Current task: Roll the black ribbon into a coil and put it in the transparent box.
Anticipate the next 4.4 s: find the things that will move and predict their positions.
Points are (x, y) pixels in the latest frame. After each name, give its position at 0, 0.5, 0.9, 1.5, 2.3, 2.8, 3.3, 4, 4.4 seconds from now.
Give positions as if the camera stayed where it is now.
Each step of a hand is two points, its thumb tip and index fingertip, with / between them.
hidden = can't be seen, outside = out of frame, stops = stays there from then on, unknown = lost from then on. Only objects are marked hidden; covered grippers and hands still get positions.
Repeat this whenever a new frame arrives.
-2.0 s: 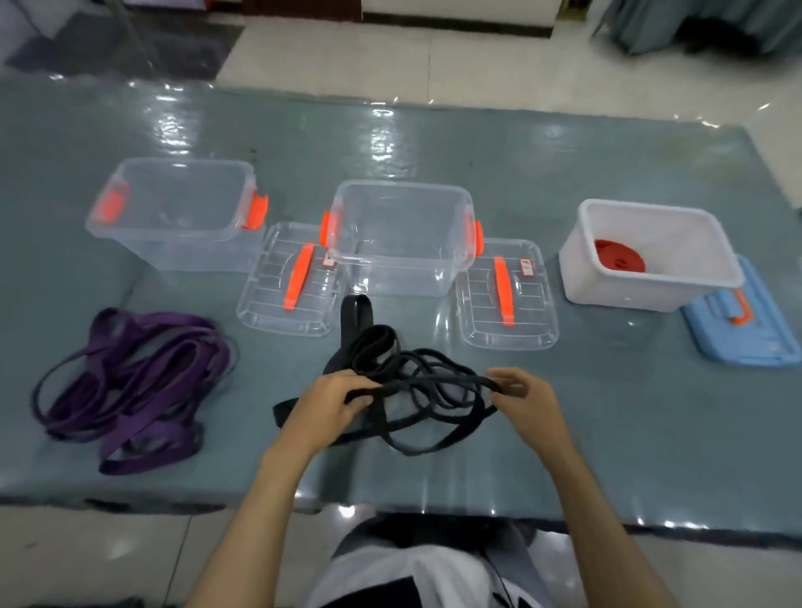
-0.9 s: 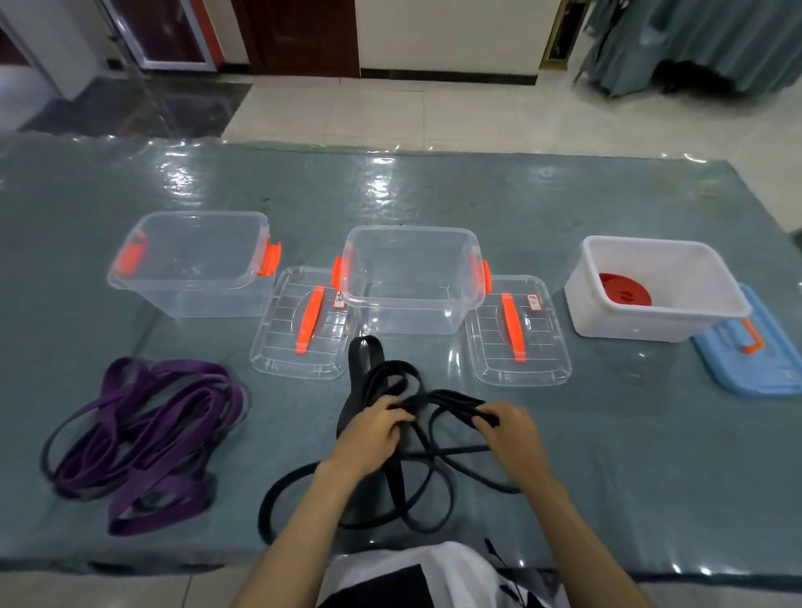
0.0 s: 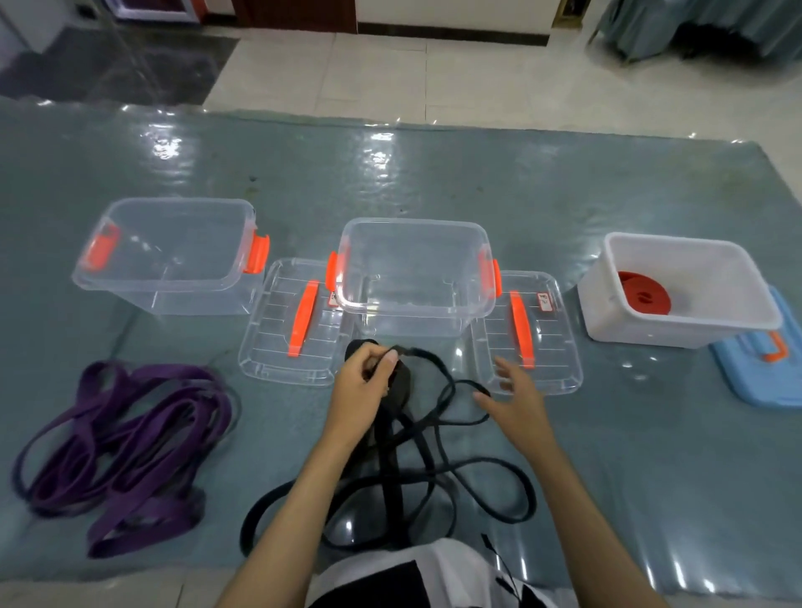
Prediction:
black ribbon: (432, 420) (424, 423) (439, 420) (467, 424) (443, 470) (439, 432) (432, 410) (443, 459) (452, 489)
wider black ribbon: (386, 445) (379, 439) (383, 476) stops
left hand: (393, 352)/(394, 368) (377, 397)/(362, 415) (417, 399)/(412, 348) (462, 341)/(477, 314) (461, 391)/(456, 365) (449, 358)/(452, 332) (432, 332)/(433, 315) (437, 372)/(439, 363) (460, 399)/(452, 394)
right hand: (473, 396)/(493, 360) (470, 402)/(484, 397) (466, 377)/(469, 358) (498, 322)/(512, 293) (468, 355)/(485, 352) (467, 331)/(474, 335) (454, 312)/(430, 318) (457, 379)/(461, 373) (471, 422)/(474, 397)

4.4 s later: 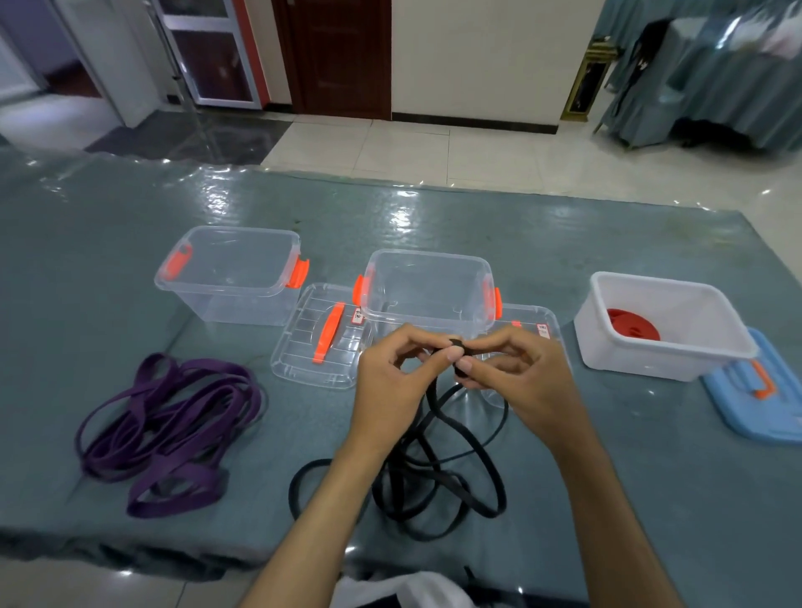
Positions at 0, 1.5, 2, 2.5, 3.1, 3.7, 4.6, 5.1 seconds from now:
black ribbon: (446, 414) (469, 351) (472, 332) (470, 309) (478, 280) (483, 280) (474, 294) (488, 275)
left hand: (454, 347)/(449, 342) (464, 307)/(458, 296) (474, 313)/(469, 288) (464, 288)/(460, 278) (475, 283)/(464, 263) (472, 285)/(465, 263) (466, 291)/(461, 270) (470, 282)/(466, 249)
right hand: (462, 362)/(465, 345) (473, 312)/(481, 298) (481, 302)/(490, 294) (476, 296)/(492, 290) (491, 267)/(495, 263) (494, 273)/(497, 253) (483, 299)/(501, 288) (496, 281)/(509, 259)

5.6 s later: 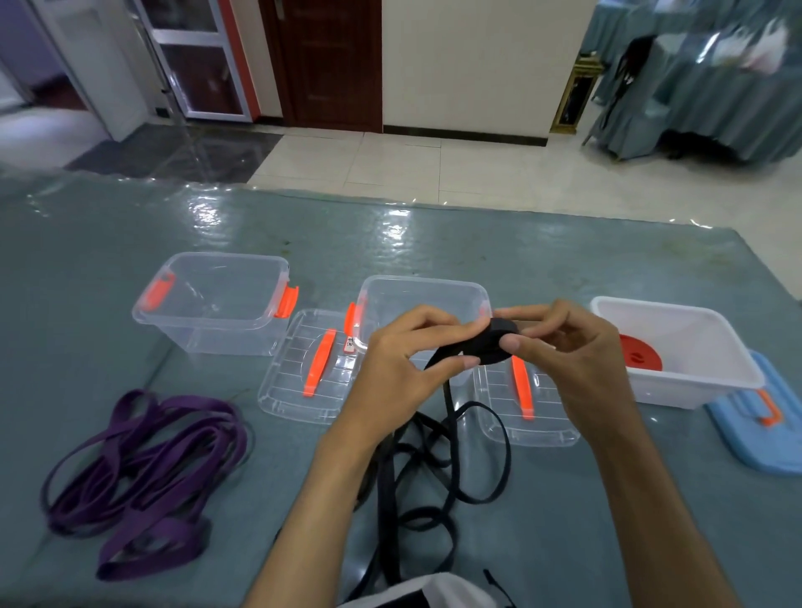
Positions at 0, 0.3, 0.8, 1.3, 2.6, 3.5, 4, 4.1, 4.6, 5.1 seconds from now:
black ribbon: (491, 341) (486, 344) (493, 350) (488, 335) (473, 353) (469, 354) (473, 338) (474, 325) (476, 350) (493, 361)
left hand: (474, 355)/(477, 310) (466, 352)/(471, 322) (471, 352)/(481, 328) (467, 339)/(470, 313) (462, 352)/(458, 323) (451, 359)/(456, 327) (459, 335)/(461, 307) (461, 330)/(462, 291) (463, 347)/(456, 327) (463, 360)/(456, 328)
right hand: (507, 339)/(523, 337) (508, 352)/(519, 342) (497, 359)/(521, 333) (505, 342)/(524, 324) (487, 356)/(512, 347) (481, 361)/(488, 338) (479, 338)/(492, 317) (488, 325)/(503, 309) (486, 341)/(497, 318) (528, 350)/(543, 343)

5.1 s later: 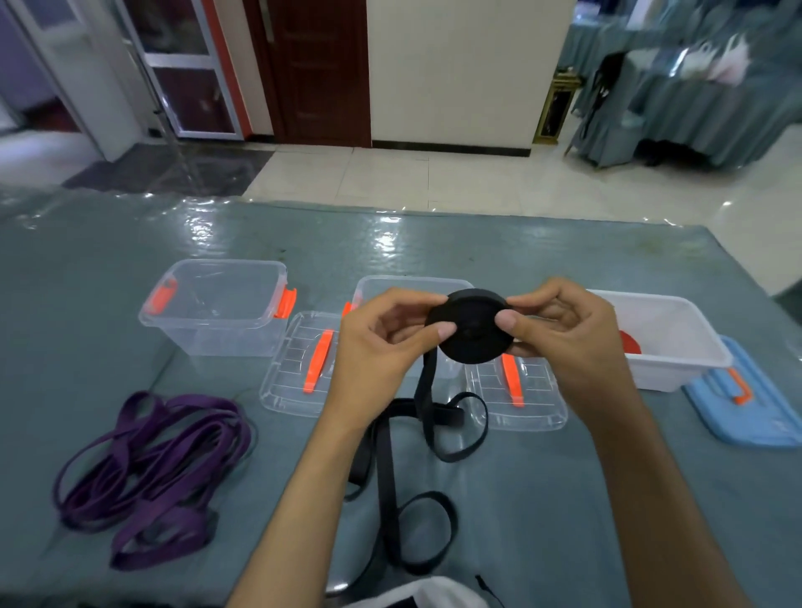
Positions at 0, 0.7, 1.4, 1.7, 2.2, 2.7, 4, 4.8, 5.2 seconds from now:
black ribbon: (474, 326) (463, 265) (465, 261) (470, 267) (453, 285) (443, 295) (446, 312) (441, 317) (444, 333)
left hand: (448, 329)/(441, 300) (437, 270)/(438, 225) (435, 253)/(432, 218) (439, 274)/(435, 240) (441, 271)/(436, 252) (424, 286)/(420, 266) (424, 305)/(415, 280) (420, 308)/(414, 283) (432, 314)/(422, 285)
right hand: (502, 313)/(514, 306) (486, 249)/(508, 244) (482, 236)/(497, 226) (484, 246)/(496, 219) (463, 271)/(486, 263) (455, 282)/(466, 260) (448, 309)/(463, 276) (455, 295)/(452, 271) (449, 319)/(450, 291)

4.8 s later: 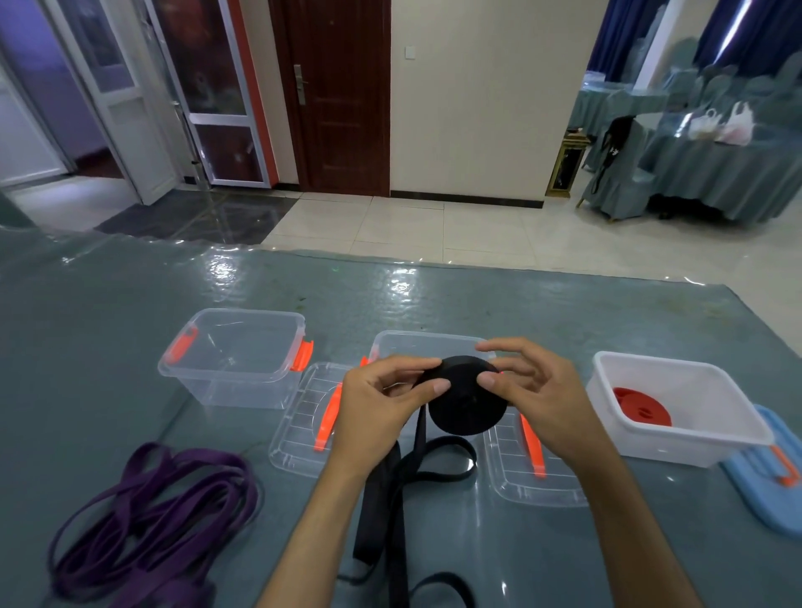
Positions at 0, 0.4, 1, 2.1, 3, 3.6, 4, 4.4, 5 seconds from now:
black ribbon: (466, 396) (469, 413) (472, 398) (474, 399) (483, 414) (487, 412) (485, 421) (483, 419) (488, 408)
left hand: (444, 384)/(438, 358) (457, 391)/(447, 360) (447, 390)/(447, 357) (446, 386)/(443, 356) (459, 386)/(459, 372) (451, 396)/(457, 370) (456, 402)/(464, 375) (440, 397)/(437, 362) (399, 407)/(395, 394)
right hand: (481, 374)/(478, 349) (475, 400)/(476, 370) (469, 391)/(479, 351) (499, 384)/(498, 365) (477, 406)/(498, 373) (483, 402)/(499, 372) (482, 417)/(483, 378) (481, 409)/(482, 373) (494, 395)/(500, 359)

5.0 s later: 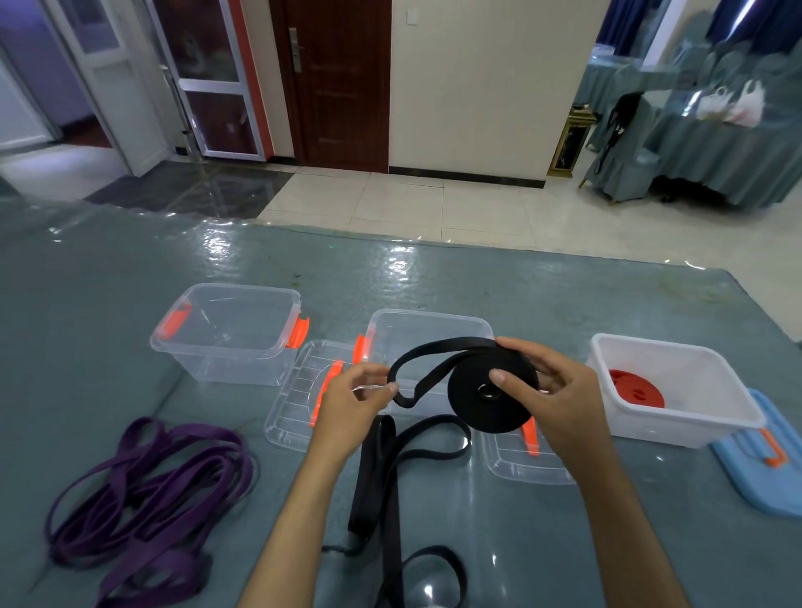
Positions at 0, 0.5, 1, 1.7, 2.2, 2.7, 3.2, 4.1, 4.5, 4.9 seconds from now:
black ribbon: (486, 389) (501, 391) (478, 410) (472, 419) (470, 421) (474, 429) (482, 419) (495, 380) (489, 373) (461, 405)
left hand: (395, 386)/(391, 373) (383, 382)/(384, 348) (427, 402)/(429, 335) (449, 404)/(453, 387) (450, 411)/(451, 387) (459, 415)/(444, 386) (450, 389)/(447, 371) (445, 379)/(430, 365) (454, 392)/(439, 376) (429, 397)/(423, 375)
right hand: (493, 375)/(501, 340) (506, 378)/(515, 345) (476, 404)/(471, 371) (468, 410)/(471, 375) (479, 390)/(463, 380) (473, 413)/(465, 385) (489, 405)/(499, 369) (504, 366)/(530, 353) (502, 365)/(527, 358) (476, 406)/(486, 375)

